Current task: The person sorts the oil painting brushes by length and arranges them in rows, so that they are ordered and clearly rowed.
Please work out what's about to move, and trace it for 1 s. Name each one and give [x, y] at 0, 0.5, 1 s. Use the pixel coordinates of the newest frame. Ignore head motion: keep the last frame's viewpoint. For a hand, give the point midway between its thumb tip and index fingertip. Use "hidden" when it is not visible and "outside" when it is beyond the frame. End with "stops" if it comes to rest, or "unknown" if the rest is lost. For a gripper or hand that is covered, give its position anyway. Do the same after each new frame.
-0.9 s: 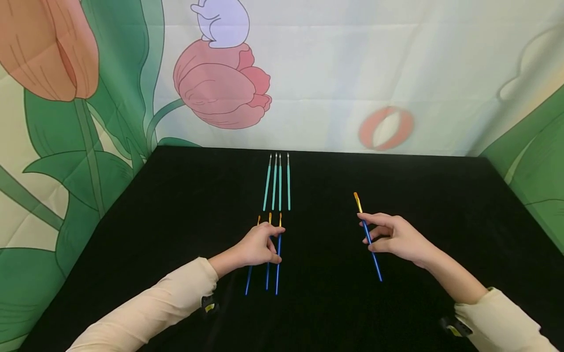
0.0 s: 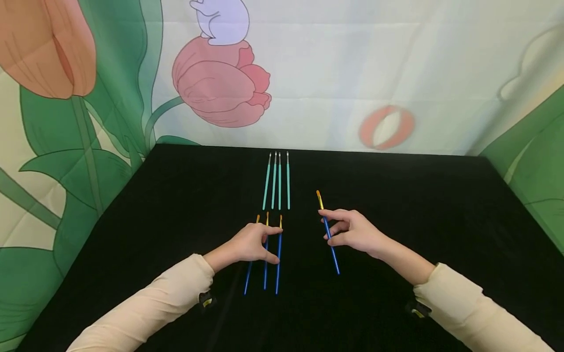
blue-handled paintbrush: [328, 232] [314, 238] [304, 246]
right hand: [320, 222] [308, 227] [299, 233]

